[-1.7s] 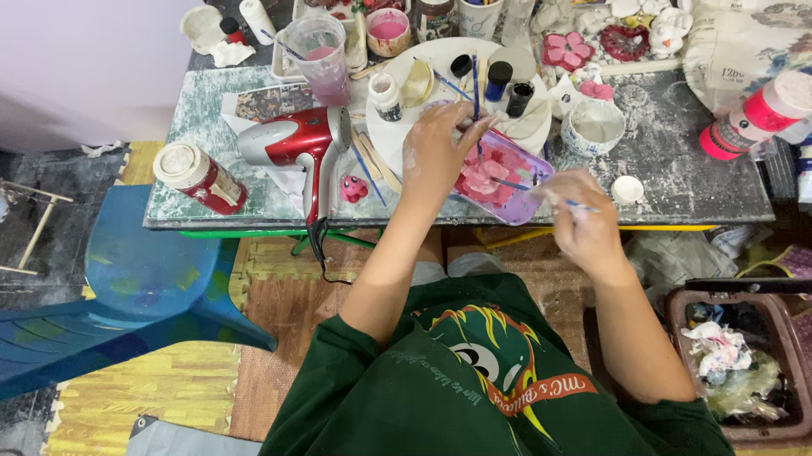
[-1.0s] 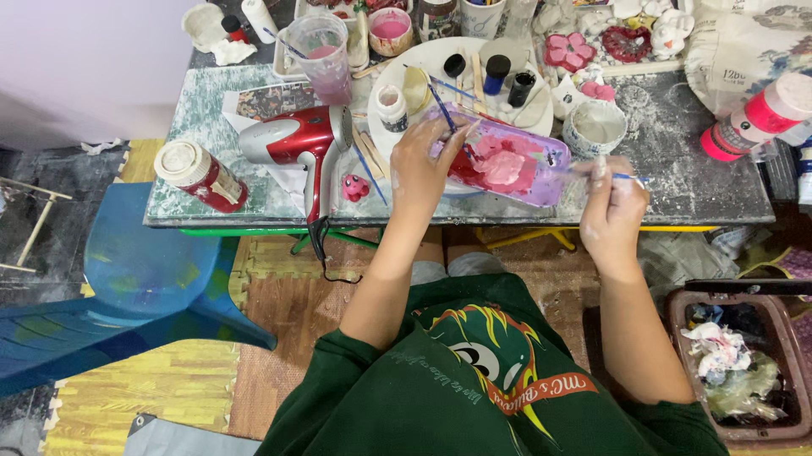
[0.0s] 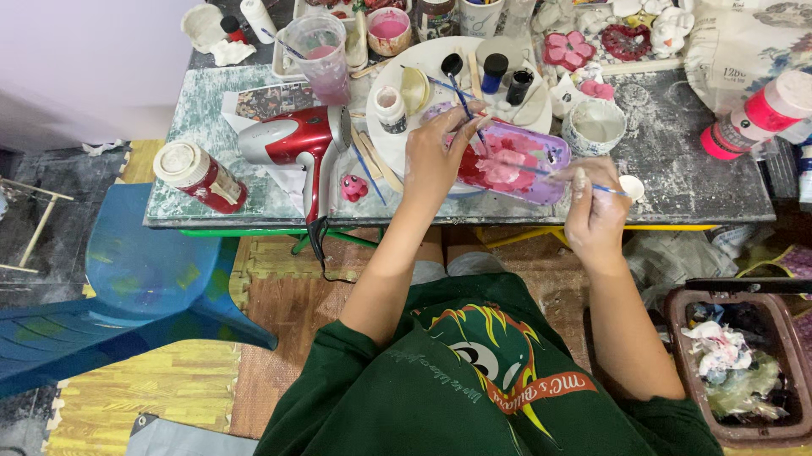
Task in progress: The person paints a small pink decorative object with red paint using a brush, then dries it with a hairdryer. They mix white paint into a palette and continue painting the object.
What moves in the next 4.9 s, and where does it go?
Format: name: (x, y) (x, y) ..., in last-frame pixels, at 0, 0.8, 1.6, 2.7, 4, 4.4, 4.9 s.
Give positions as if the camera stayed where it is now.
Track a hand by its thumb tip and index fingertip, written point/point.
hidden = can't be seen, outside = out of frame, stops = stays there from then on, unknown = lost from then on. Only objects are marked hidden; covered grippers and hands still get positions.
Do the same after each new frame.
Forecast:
purple phone case palette: (507, 161) (509, 161) (509, 161) (505, 159) (517, 152) (523, 149) (527, 145)
light blue paintbrush: (568, 179) (564, 176) (609, 171) (580, 180) (590, 160) (609, 156) (606, 150)
dark blue paintbrush: (464, 108) (471, 105) (460, 104) (496, 128) stops
left hand: (477, 123)/(480, 107) (486, 117)/(477, 110) (470, 99)/(403, 52) (464, 183)/(443, 133) (488, 187)/(482, 106) (496, 187)/(496, 101) (498, 185)/(503, 97)
right hand: (573, 172)/(555, 176) (574, 168)/(556, 171) (639, 167)/(615, 173) (597, 171)/(576, 178) (614, 155)/(594, 162) (618, 147)/(598, 157) (627, 144)/(607, 153)

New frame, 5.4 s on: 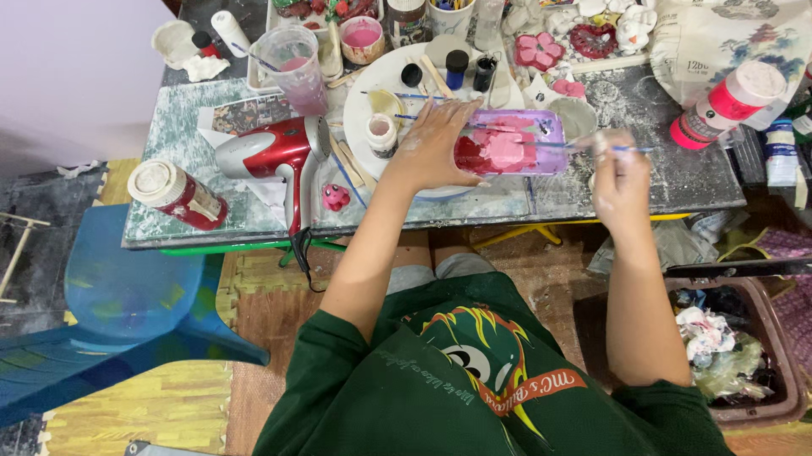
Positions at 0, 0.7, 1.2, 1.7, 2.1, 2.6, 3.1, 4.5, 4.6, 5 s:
purple phone case palette: (505, 143) (502, 147) (500, 148) (499, 151) (498, 152) (498, 153) (495, 155) (490, 136) (492, 135) (495, 144)
light blue paintbrush: (581, 147) (572, 143) (565, 145) (555, 150) (580, 147) (588, 148) (574, 156) (567, 152) (562, 151) (575, 169)
left hand: (478, 187)/(477, 97) (475, 190)/(475, 98) (471, 192)/(475, 99) stops
right hand: (605, 138)/(585, 148) (601, 135)/(584, 146) (583, 137)/(567, 143) (582, 137)/(563, 144) (593, 135)/(577, 146) (598, 134)/(579, 145) (592, 145)/(577, 155) (590, 156)/(578, 162) (586, 155)/(576, 162) (571, 163)/(560, 171)

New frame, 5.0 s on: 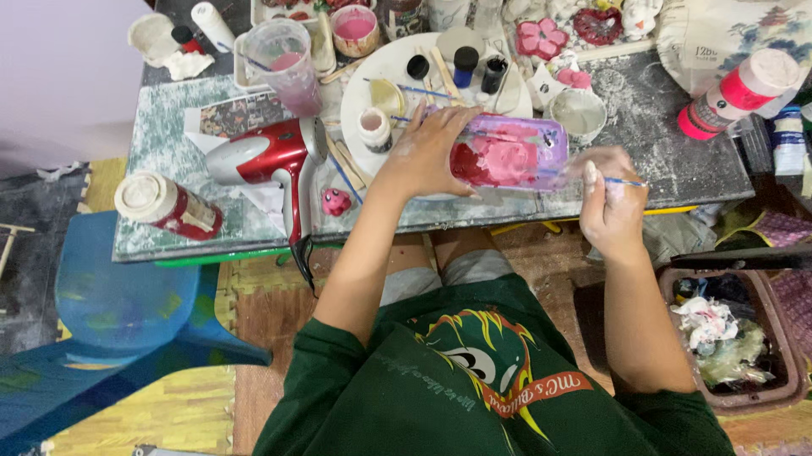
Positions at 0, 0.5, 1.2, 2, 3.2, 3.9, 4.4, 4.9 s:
light blue paintbrush: (590, 176) (588, 175) (605, 156) (592, 178) (592, 188) stops
dark blue paintbrush: (472, 133) (472, 133) (472, 133) (465, 134) (610, 87) (634, 145) (661, 230) (548, 231)
small white paint jar: (374, 129) (374, 129) (374, 129) (374, 129) (374, 129) (374, 129) (428, 177) (464, 189)
left hand: (471, 198)/(475, 104) (468, 201)/(474, 107) (468, 199)/(474, 108) (435, 142)/(442, 117) (547, 130)/(553, 58) (403, 155)/(359, 129) (440, 188)/(421, 146) (455, 209)/(456, 153)
right hand: (580, 163)/(568, 172) (592, 153)/(577, 166) (616, 132)/(596, 146) (645, 158)/(645, 134) (572, 100)/(579, 96) (638, 133)/(638, 146) (677, 220)/(675, 221) (516, 213)/(529, 210)

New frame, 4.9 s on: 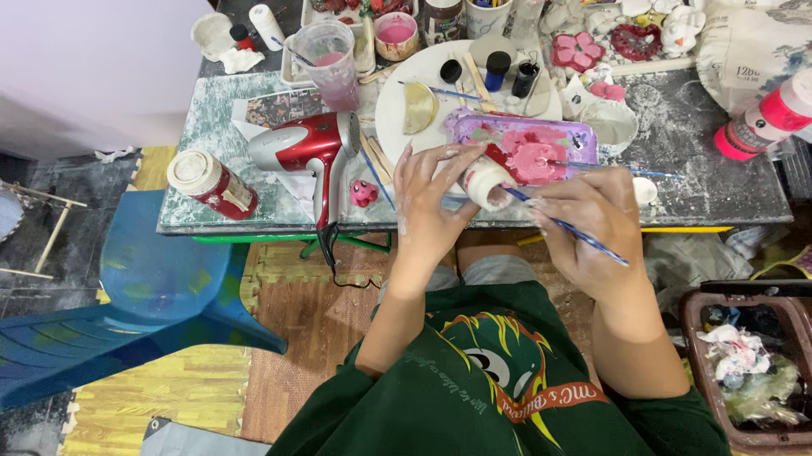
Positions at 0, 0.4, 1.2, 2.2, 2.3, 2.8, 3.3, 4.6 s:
light blue paintbrush: (617, 170) (617, 170) (617, 170) (617, 170) (617, 170) (617, 170) (617, 170) (590, 182)
dark blue paintbrush: (565, 225) (582, 208) (593, 193) (626, 144) (622, 141) (603, 135) (591, 144) (584, 161)
small white paint jar: (486, 182) (492, 188) (419, 148) (411, 127) stops
left hand: (476, 204)/(480, 147) (478, 207)/(485, 150) (439, 159)/(412, 129) (416, 155)/(379, 125) (420, 166)/(397, 139) (442, 185)/(442, 169) stops
right hand: (535, 208)/(547, 203) (559, 189)/(572, 197) (588, 187)/(591, 188) (644, 135)/(644, 136) (641, 136)/(640, 138) (628, 133)/(627, 127) (667, 141)/(659, 149) (609, 176)/(593, 175)

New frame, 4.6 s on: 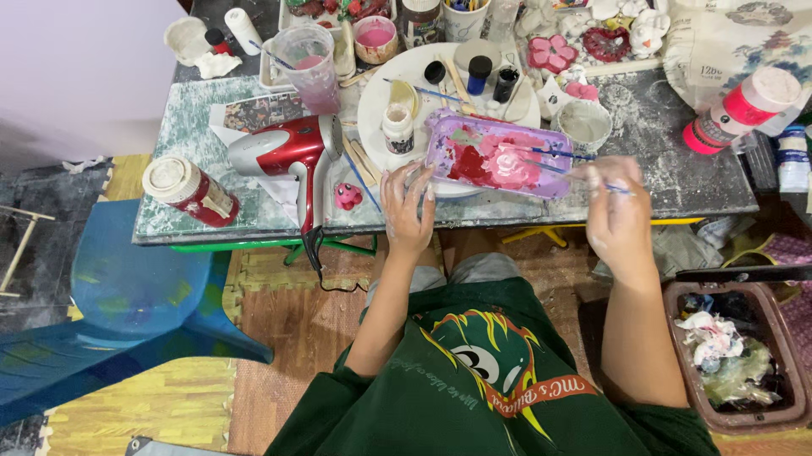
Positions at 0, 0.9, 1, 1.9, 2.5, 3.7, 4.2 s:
light blue paintbrush: (581, 177) (595, 185) (599, 177) (596, 206) (610, 185) (655, 101) hidden
right hand: (594, 171)/(578, 172) (614, 177)/(603, 186) (627, 170)/(613, 178) (607, 211)/(601, 208) (637, 178)/(623, 191) (689, 174)/(677, 177) (697, 165)/(685, 163)

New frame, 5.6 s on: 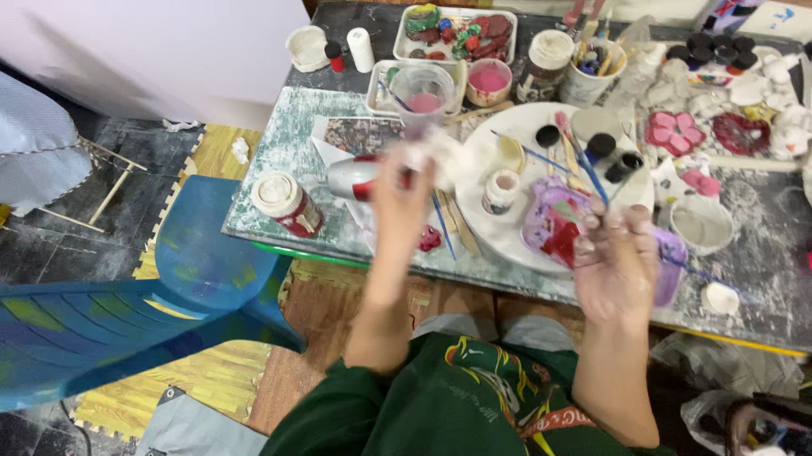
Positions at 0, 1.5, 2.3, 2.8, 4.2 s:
light blue paintbrush: (587, 167) (587, 266) (562, 310) (555, 306) (555, 298)
crumpled white tissue: (431, 158) (566, 270) (569, 253) (550, 238) (456, 218)
left hand: (433, 158)/(427, 149) (524, 266)/(542, 260) (536, 268)/(538, 249) (519, 251)/(519, 233) (444, 239)/(438, 225)
right hand: (616, 221)/(629, 214) (600, 324)/(585, 341) (572, 347)/(562, 334) (573, 346)/(571, 331) (588, 348)/(570, 343)

